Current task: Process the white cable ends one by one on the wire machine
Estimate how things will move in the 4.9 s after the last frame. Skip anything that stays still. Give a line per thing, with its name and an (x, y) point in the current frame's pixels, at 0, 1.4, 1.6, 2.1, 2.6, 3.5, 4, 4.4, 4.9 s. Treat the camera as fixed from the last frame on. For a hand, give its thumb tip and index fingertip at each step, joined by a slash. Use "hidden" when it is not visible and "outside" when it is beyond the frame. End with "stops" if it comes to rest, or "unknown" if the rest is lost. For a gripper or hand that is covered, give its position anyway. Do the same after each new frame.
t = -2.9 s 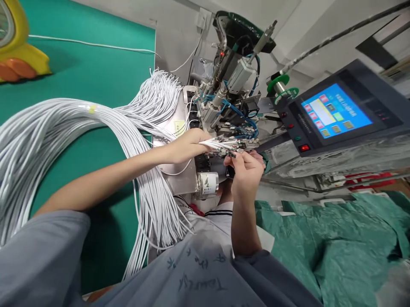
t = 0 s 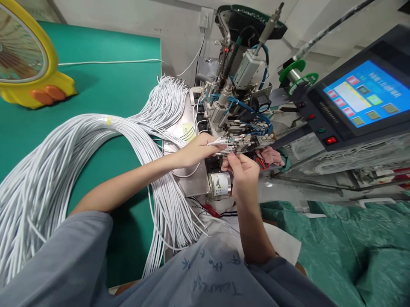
small bunch of white cables with metal plugs: (217, 145) (220, 150) (222, 154) (223, 158) stops
left hand: (228, 146)/(211, 156) (226, 151)/(210, 159) (220, 154)/(212, 161) (216, 156)/(214, 162) (220, 157)/(215, 159) (221, 152)/(211, 155) (223, 156)/(212, 158) (221, 153)/(211, 155) (220, 154)/(210, 155)
right hand: (230, 152)/(225, 161) (259, 142)/(253, 137) (261, 144)/(257, 140) (256, 151)/(255, 147) (252, 153)/(251, 147) (263, 170)/(263, 162) (252, 169)/(255, 159) (252, 173)/(251, 160) (247, 173)/(250, 159)

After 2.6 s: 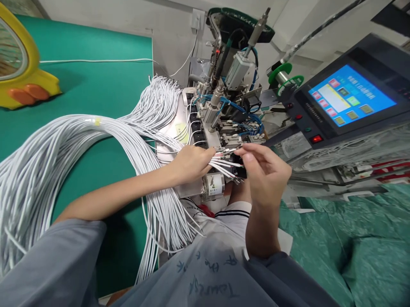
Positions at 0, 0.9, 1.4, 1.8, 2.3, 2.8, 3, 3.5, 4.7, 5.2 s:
small bunch of white cables with metal plugs: (216, 160) (216, 161) (217, 162) (215, 160) (215, 160) (181, 105) (174, 36) (165, 109) hidden hidden
left hand: (212, 157)/(208, 159) (213, 151)/(204, 154) (215, 156)/(205, 158) (214, 153)/(204, 155) (212, 153)/(204, 155) (195, 90)/(188, 115) outside/(185, 36) (181, 117)/(182, 107) (182, 114)/(181, 104) (177, 89)/(176, 85)
right hand: (243, 152)/(242, 146) (253, 169)/(254, 160) (244, 168)/(246, 158) (244, 171)/(243, 159) (239, 171)/(241, 158) (223, 166)/(217, 165) (212, 172)/(208, 168) stops

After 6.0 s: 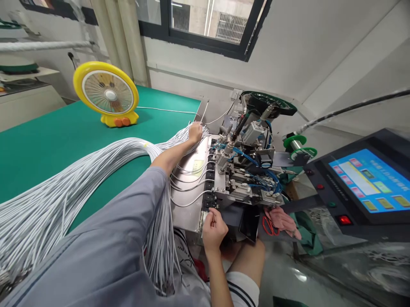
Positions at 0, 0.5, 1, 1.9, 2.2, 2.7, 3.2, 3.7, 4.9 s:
single white cable: (201, 119) (200, 141) hidden hidden hidden hidden hidden hidden hidden
single white cable: hidden hidden (167, 251) (215, 219) (216, 218) (218, 217) (216, 218) (215, 219) (216, 209)
left hand: (203, 128)/(203, 126) (199, 150)/(200, 147) (140, 224)/(128, 236) (216, 222)/(217, 225) (217, 222)/(219, 224) (218, 220)/(219, 223) (218, 222)/(216, 225) (216, 221)/(215, 223) (210, 209)/(213, 212)
right hand: (212, 213)/(208, 210) (209, 213)/(206, 208) (166, 243)/(163, 242) (217, 220)/(217, 217) (221, 220)/(217, 219) (224, 218)/(218, 217) (225, 217)/(219, 224) (219, 219)/(216, 219) (221, 210)/(217, 213)

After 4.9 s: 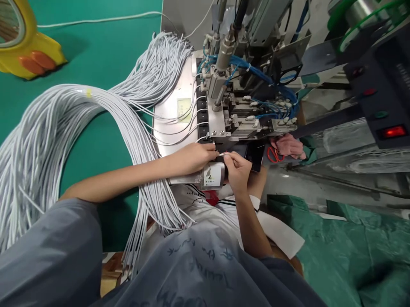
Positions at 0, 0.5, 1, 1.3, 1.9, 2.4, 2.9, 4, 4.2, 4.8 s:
single white cable: (218, 154) (215, 155) (216, 155) (216, 154) (217, 153) (214, 154) (216, 156) (206, 144) (207, 136) (197, 138)
left hand: (212, 157)/(216, 159) (206, 154)/(217, 151) (206, 154)/(217, 152) (206, 153)/(216, 151) (207, 155)/(216, 152) (200, 156)/(204, 156) (204, 156)/(209, 155) (193, 149)/(197, 149) (192, 143)/(196, 142) (224, 200)/(229, 198)
right hand: (226, 155)/(221, 158) (221, 151)/(222, 159) (220, 148)/(220, 155) (220, 148)/(220, 156) (220, 148)/(220, 155) (229, 149)/(227, 158) (221, 147)/(222, 156) (230, 162)/(224, 166) (178, 192)/(174, 191) (196, 199)/(191, 202)

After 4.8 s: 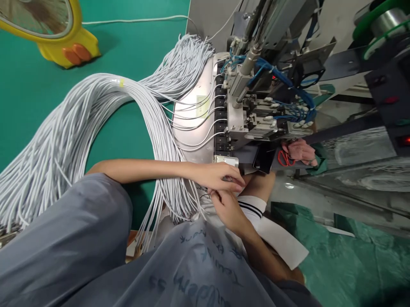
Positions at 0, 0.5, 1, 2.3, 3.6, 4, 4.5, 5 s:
single white cable: (208, 192) (194, 190) (206, 190) (238, 175) (233, 149) (233, 148) (233, 149) (227, 149)
left hand: (241, 191)/(244, 191) (241, 182)/(241, 184) (240, 190)/(243, 192) (240, 177)/(234, 178) (222, 151)/(231, 149) (221, 151)/(230, 148) (223, 150)/(230, 148) (212, 148)/(211, 153)
right hand: (211, 190)/(205, 193) (197, 191)/(191, 192) (207, 193)/(207, 199) (243, 174)/(238, 175) (237, 148)/(235, 151) (236, 147)/(236, 151) (236, 146)/(235, 148) (234, 144)/(235, 153)

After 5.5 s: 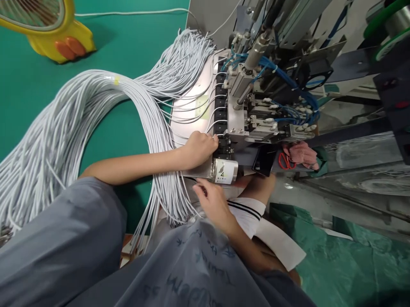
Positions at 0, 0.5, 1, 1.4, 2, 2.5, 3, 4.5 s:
single white cable: hidden (231, 187) (242, 177) (238, 177) (238, 175) (237, 169) (234, 154) (228, 151)
left hand: (206, 141)/(211, 140) (240, 199)/(241, 189) (244, 180)/(244, 182) (234, 176)/(234, 185) (234, 173)/(232, 181) (232, 168)/(230, 174) (227, 154)/(224, 159) (212, 150)/(212, 155)
right hand: (197, 187)/(194, 184) (225, 192)/(224, 194) (246, 177)/(242, 171) (243, 176)/(240, 184) (242, 174)/(241, 181) (240, 169)/(238, 177) (239, 154)/(235, 160) (234, 147)/(235, 155)

